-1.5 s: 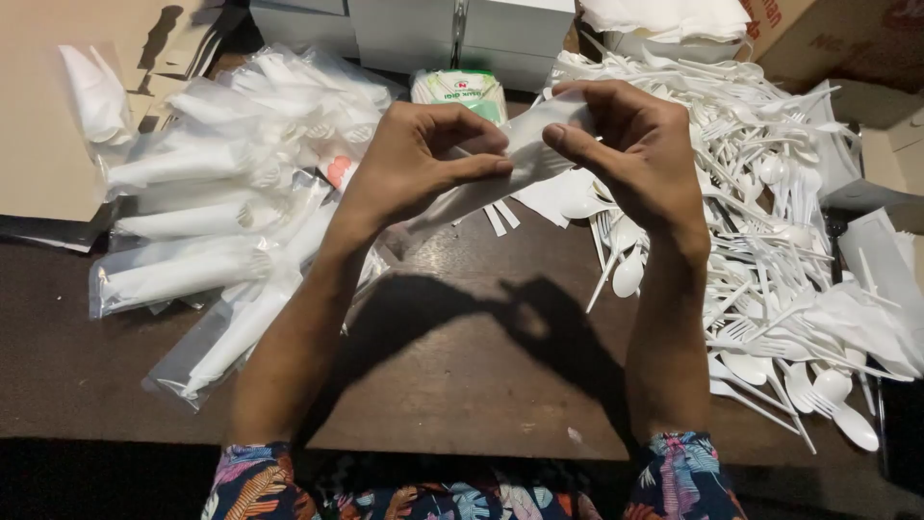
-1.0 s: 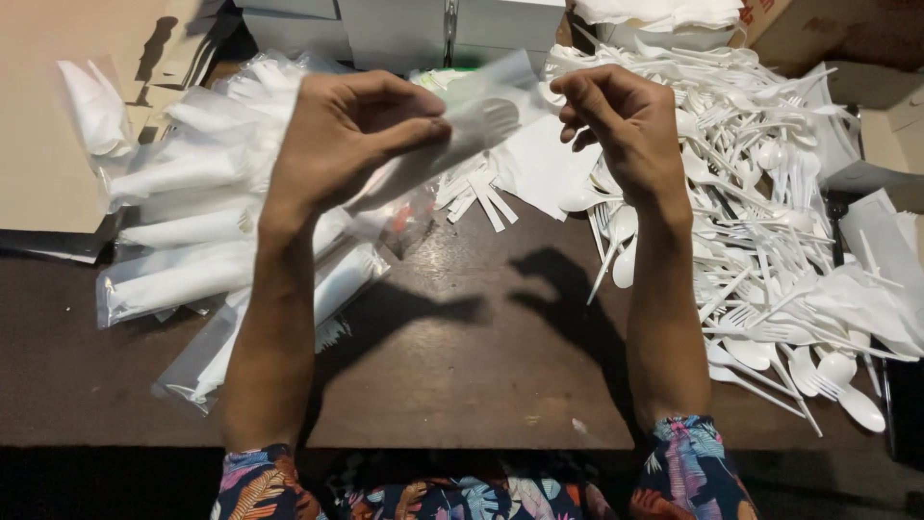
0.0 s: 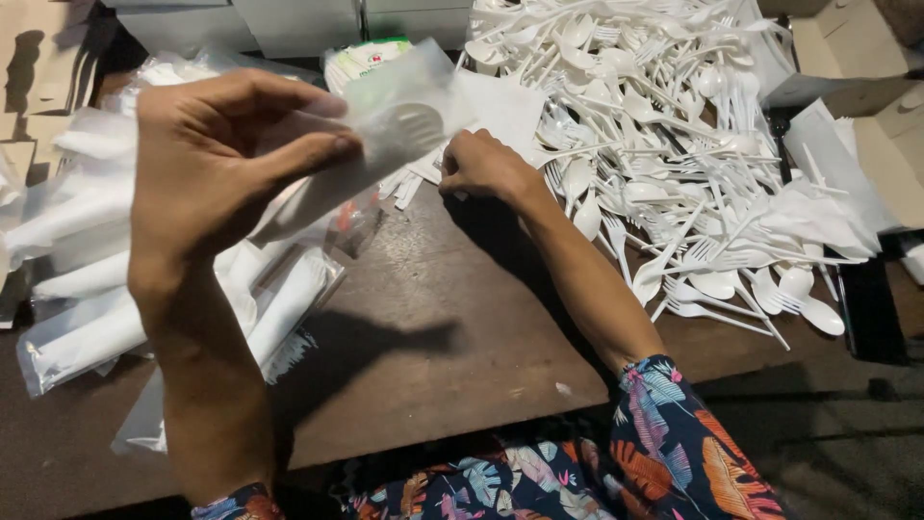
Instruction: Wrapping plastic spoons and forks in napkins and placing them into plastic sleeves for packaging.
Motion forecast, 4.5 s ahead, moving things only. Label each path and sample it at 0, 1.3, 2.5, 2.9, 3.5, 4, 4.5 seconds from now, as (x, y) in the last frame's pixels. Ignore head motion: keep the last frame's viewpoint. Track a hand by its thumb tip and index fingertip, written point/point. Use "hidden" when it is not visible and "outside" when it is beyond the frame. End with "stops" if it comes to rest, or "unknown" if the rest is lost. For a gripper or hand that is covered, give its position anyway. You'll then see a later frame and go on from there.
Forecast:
clear plastic sleeve with wrapped cutlery: (354, 156) (333, 200) (354, 191) (366, 204) (391, 198) (392, 193) (380, 189)
paper-wrapped toothpick: (433, 173) (474, 101) (517, 85) (444, 110) (437, 131) (428, 139) hidden
left hand: (359, 143)/(337, 106) (350, 179)/(346, 144) (367, 180)/(356, 133) (388, 187)/(379, 133) (405, 172)/(407, 153) (409, 168)/(408, 149) (402, 147)/(399, 138)
right hand: (453, 192)/(457, 197) (469, 136)/(457, 113) (558, 80)/(595, 50) (477, 109)/(503, 78) (460, 126)/(473, 104) (469, 137)/(444, 117) (569, 46)/(444, 96)

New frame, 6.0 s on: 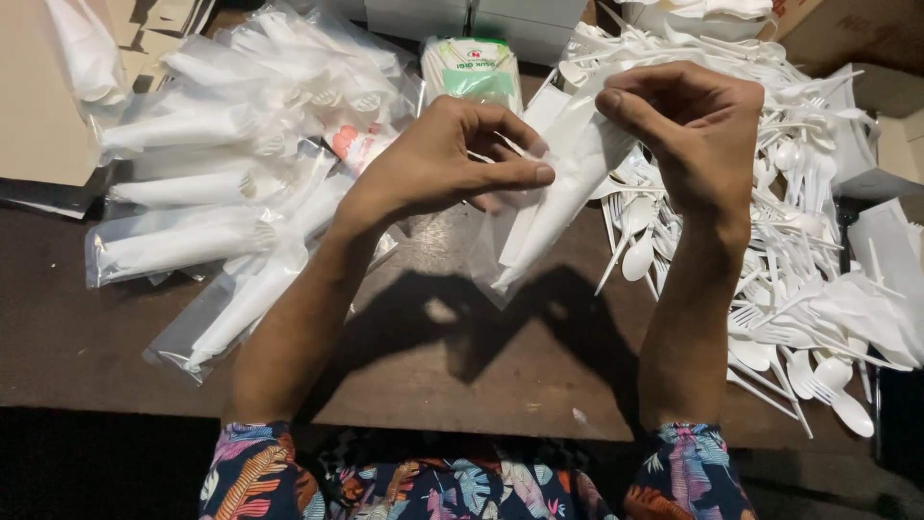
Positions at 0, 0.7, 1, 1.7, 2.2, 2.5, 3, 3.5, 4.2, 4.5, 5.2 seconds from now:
clear plastic sleeve with wrapped cutlery: (556, 195) (544, 202) (540, 207) (516, 166) (458, 172) (396, 165) (227, 180) (205, 191) stops
white paper napkin: (549, 113) (549, 113) (549, 113) (549, 113) (549, 113) (549, 113) (549, 113) (549, 113) (549, 113) (549, 113) (569, 131)
left hand: (550, 178)/(545, 161) (554, 183)/(547, 181) (554, 167)/(550, 177) (467, 207)/(465, 195) (403, 206)/(410, 185) (326, 173)/(321, 164) (146, 195)/(120, 180) (115, 153)/(68, 144) (489, 186)/(469, 172) (476, 178)/(467, 168) (484, 188)/(461, 173)
right hand: (600, 96)/(615, 78) (584, 114)/(585, 104) (576, 120)/(581, 114) (585, 116)/(590, 110) (534, 155)/(540, 140) (467, 156)/(470, 140) (291, 161)/(295, 152) (370, 158)/(373, 157) (620, 173)/(634, 162) (613, 129)/(625, 118) (611, 119)/(617, 110)

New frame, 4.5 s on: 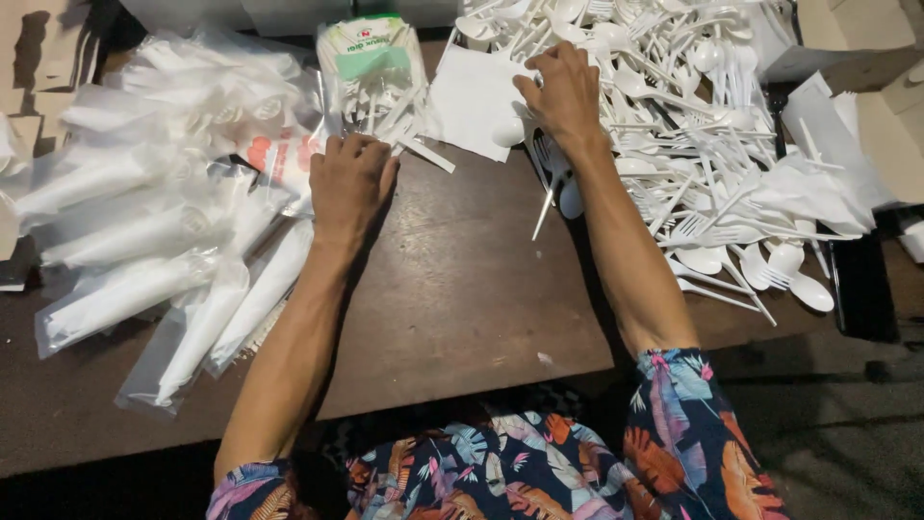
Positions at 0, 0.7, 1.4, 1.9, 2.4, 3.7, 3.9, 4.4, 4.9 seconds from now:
white paper napkin: (481, 101) (478, 87) (461, 74) (470, 101) (450, 229) (448, 263) stops
left hand: (395, 161)/(383, 154) (405, 169)/(379, 160) (417, 125)/(350, 51) (433, 117)/(421, 111) (407, 228)/(399, 205) (429, 299)/(419, 224) (428, 320)/(419, 223) (425, 322)/(422, 216) (421, 292)/(416, 209)
right hand: (517, 78)/(528, 64) (514, 69)/(518, 58) (499, 58)/(490, 40) (523, 73)/(526, 62) (492, 190)/(489, 162) (474, 239)/(470, 232) (477, 242)/(477, 231) (501, 215)/(495, 197) (683, 113)/(665, 100)

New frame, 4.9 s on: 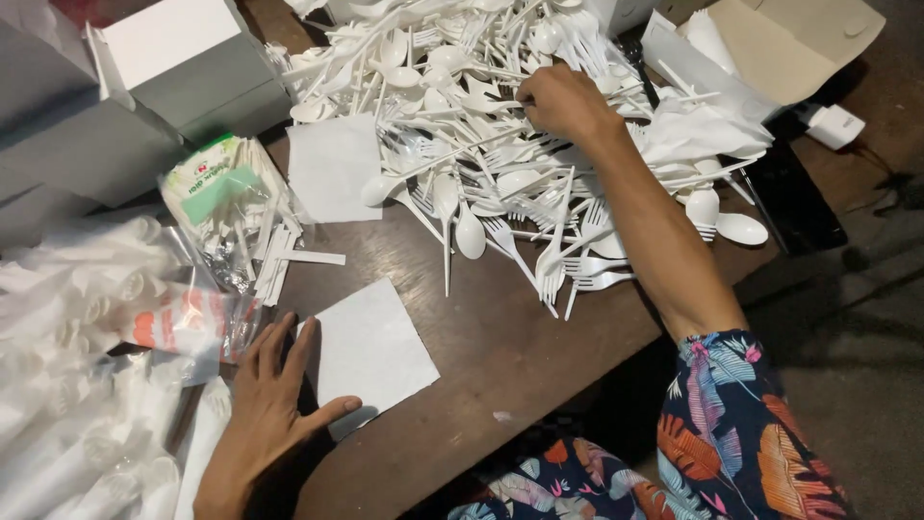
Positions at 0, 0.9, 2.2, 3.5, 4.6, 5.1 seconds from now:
white plastic spoon: hidden (525, 66) (541, 68) (396, 184) (347, 289) (356, 283)
white plastic fork: hidden hidden hidden (338, 205) (291, 332) (266, 316)
left hand: (350, 403)/(312, 322) (498, 136)/(497, 121) (497, 134)/(479, 134) (403, 208)/(394, 208) (288, 336)/(266, 314) unknown
right hand: (538, 110)/(518, 102) (537, 98)/(534, 80) (539, 95)/(537, 81) (429, 205)/(425, 190) (398, 280)/(384, 267) (406, 267)/(395, 248)

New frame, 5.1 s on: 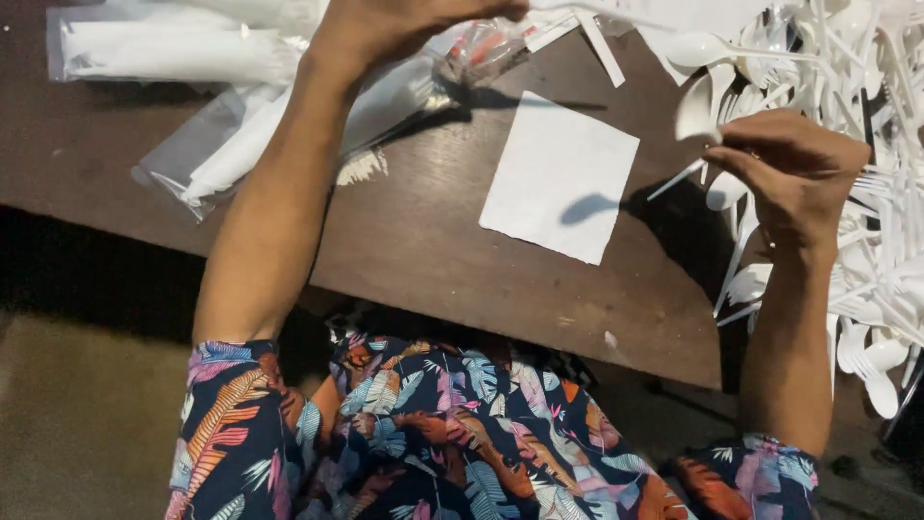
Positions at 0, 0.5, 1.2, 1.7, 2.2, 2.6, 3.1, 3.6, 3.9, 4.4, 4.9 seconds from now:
white plastic spoon: (707, 127) (544, 190) (539, 191) (539, 191) (539, 191) (531, 203) (536, 200) (550, 196) (550, 196) hidden hidden
white plastic fork: (620, 58) (583, 19) (603, 61) (598, 100) (558, 174) (545, 187) (549, 188) (571, 183) (571, 183) (571, 183) (529, 186)
right hand: (710, 156)/(728, 130) (588, 191)/(570, 171) (638, 118)/(656, 95) (630, 111)/(629, 94) (610, 175)/(598, 153) (568, 201)/(553, 185) (565, 202)/(549, 186) (604, 130)/(612, 62) (587, 122)/(580, 77) (621, 138)/(612, 128) (611, 206)/(600, 186)

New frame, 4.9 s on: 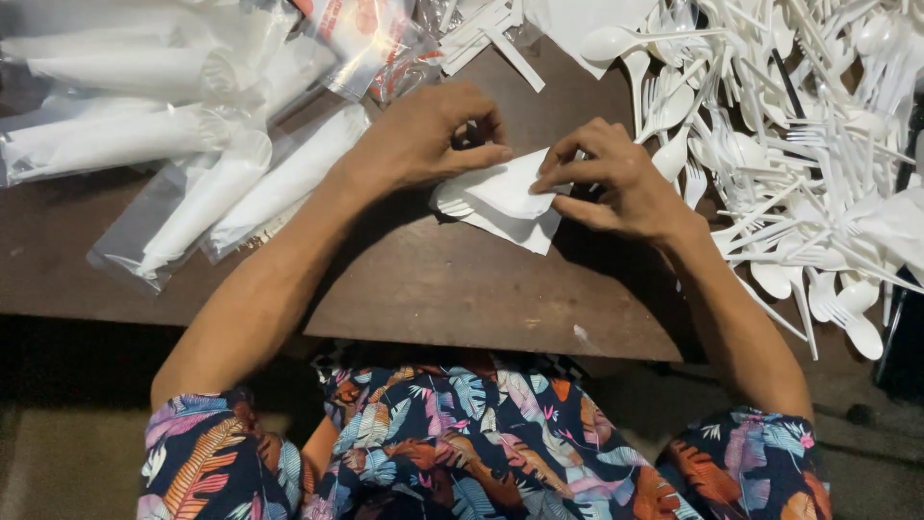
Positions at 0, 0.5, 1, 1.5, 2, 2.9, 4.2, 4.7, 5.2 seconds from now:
white paper napkin: (508, 196) (509, 202) (510, 203) (512, 205) (513, 118) (499, 152) (521, 140) (542, 152) (539, 144)
white plastic fork: (459, 205) (459, 211) (458, 209) (461, 208) (497, 60) (516, 75) (557, 44) (521, 64) (505, 55)
left hand: (512, 160)/(492, 147) (511, 187)/(492, 157) (510, 192)/(487, 154) (512, 191)/(489, 151) (469, 58)/(485, 81) (531, 141)/(530, 118) (520, 145)/(517, 68) (540, 158)/(543, 122) (540, 124)/(534, 123)
right hand: (553, 207)/(539, 190) (554, 209)/(543, 194) (533, 186)/(530, 163) (532, 201)/(527, 168) (550, 134)/(553, 118) (525, 171)/(524, 161) (545, 156)/(544, 150) (529, 172)/(540, 175) (526, 157)/(523, 141)

